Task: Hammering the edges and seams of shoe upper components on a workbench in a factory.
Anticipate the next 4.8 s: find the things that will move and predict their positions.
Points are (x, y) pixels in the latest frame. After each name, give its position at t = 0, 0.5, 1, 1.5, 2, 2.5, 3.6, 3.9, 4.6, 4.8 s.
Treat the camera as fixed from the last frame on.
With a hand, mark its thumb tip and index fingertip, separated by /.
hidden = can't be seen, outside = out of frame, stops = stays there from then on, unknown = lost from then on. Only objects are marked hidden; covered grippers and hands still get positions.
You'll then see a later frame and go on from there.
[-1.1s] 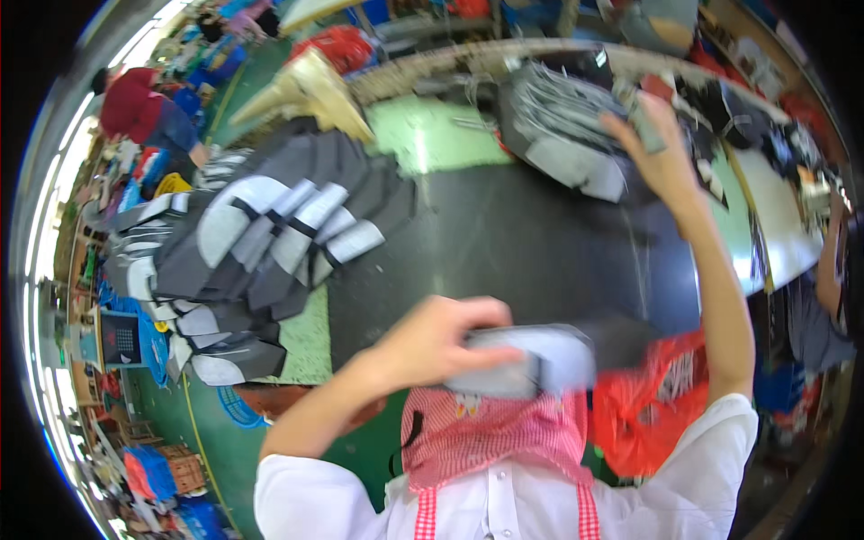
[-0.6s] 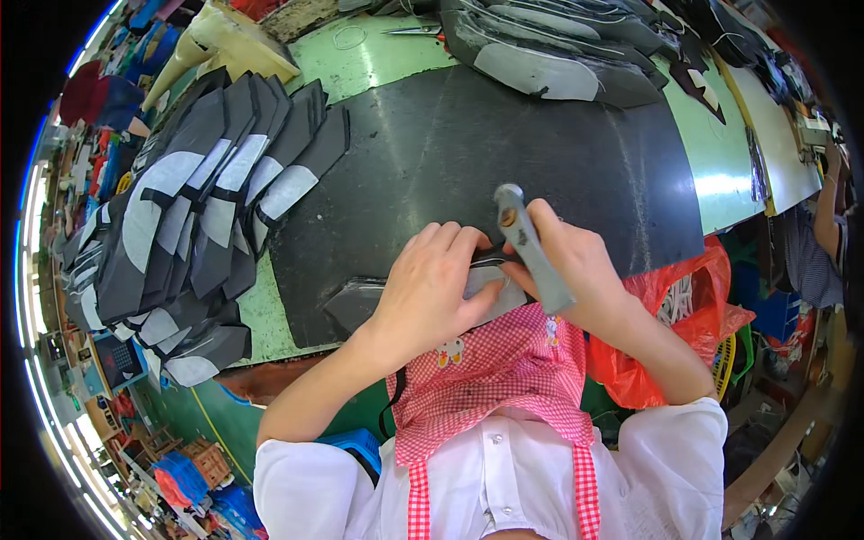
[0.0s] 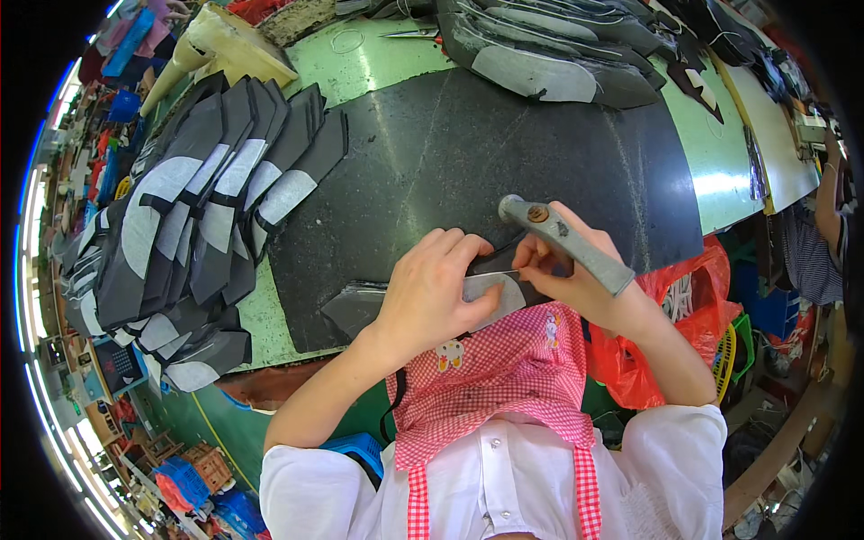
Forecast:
grey metal hammer: (564, 243) (578, 254) (607, 320) (638, 280) (613, 288) (596, 283) (520, 340) (613, 308) (594, 267) (571, 289)
black and grey shoe upper piece: (452, 292) (464, 317) (474, 303) (477, 305) (475, 308) (464, 308) (445, 327) (501, 304) (501, 305) (497, 310)
left hand: (491, 289)/(481, 254) (496, 295)/(499, 280) (526, 275)/(540, 255) (524, 269)/(534, 258) (521, 277)/(528, 269) (492, 279)/(503, 264) (448, 308)/(454, 294) (526, 275)/(535, 255) (471, 300)/(481, 275) (448, 298)/(462, 279)
right hand: (522, 273)/(537, 242) (540, 272)/(562, 244) (583, 325)/(588, 308) (597, 307)/(599, 280) (582, 293)/(584, 271) (574, 299)/(574, 270) (525, 325)/(518, 308) (584, 312)/(588, 301) (562, 292)/(563, 267) (545, 311)/(547, 289)

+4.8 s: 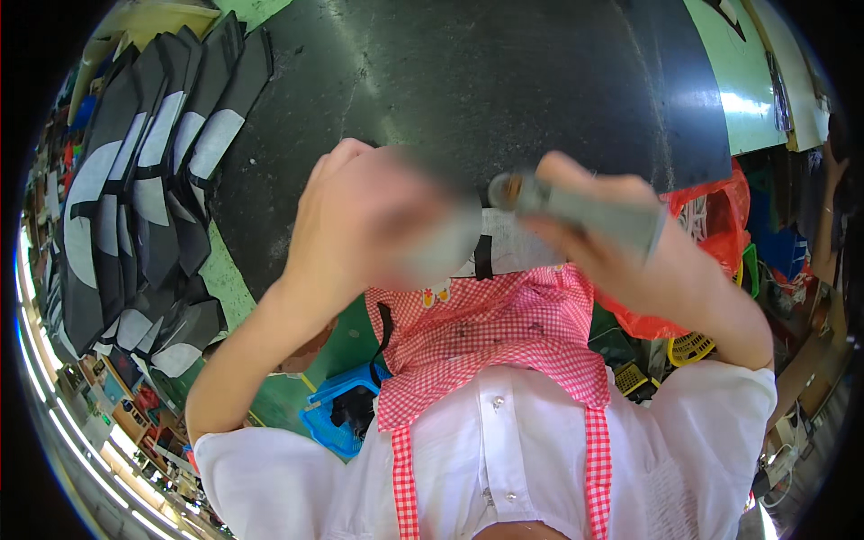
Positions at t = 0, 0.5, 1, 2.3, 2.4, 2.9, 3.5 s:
grey metal hammer: (578, 211) (521, 218) (545, 195) (578, 224) (583, 232) (553, 217) outside
black and grey shoe upper piece: (482, 240) (463, 253) (482, 247) (565, 211) (564, 212) (570, 205) outside
left hand: (423, 225)/(437, 201) (386, 238)/(397, 218) (393, 218)/(399, 202) (438, 221)/(440, 206) (436, 220)/(440, 207) (442, 238)/(448, 214) (397, 109)/(465, 38)
right hand: (545, 238)/(546, 210) (505, 254)/(493, 214) (497, 207)/(502, 178) (526, 246)/(528, 216) (526, 244)/(528, 214) (518, 228)/(526, 202) outside

